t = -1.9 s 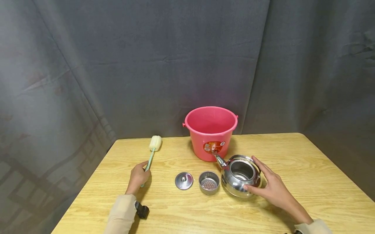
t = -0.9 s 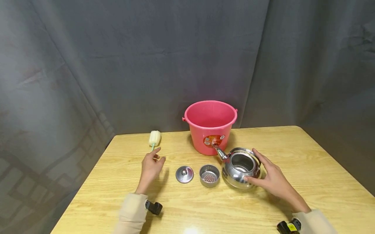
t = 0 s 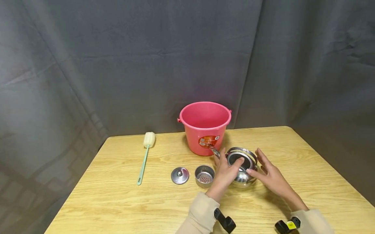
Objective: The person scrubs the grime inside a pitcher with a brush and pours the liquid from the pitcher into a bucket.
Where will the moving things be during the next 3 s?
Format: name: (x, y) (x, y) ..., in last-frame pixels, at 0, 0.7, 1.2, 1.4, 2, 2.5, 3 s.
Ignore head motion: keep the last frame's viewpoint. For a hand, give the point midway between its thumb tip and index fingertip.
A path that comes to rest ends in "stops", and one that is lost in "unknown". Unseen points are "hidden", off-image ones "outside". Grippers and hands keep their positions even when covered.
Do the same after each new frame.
stainless steel teapot-style pitcher: (241, 168) (243, 168) (243, 169) (243, 169) (246, 169) (246, 166) (242, 159)
left hand: (236, 153) (237, 156) (239, 157) (239, 157) (241, 156) (233, 149) (218, 137)
right hand: (257, 161) (262, 165) (264, 168) (264, 167) (267, 163) (267, 159) (264, 150)

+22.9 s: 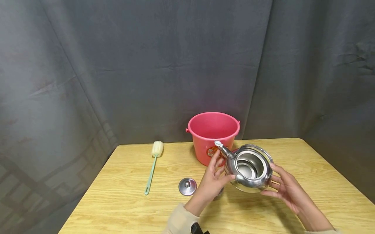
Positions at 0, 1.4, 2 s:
stainless steel teapot-style pitcher: (248, 170) (255, 179) (254, 182)
left hand: (230, 163) (247, 181) (247, 184)
right hand: (273, 165) (279, 177) (275, 181)

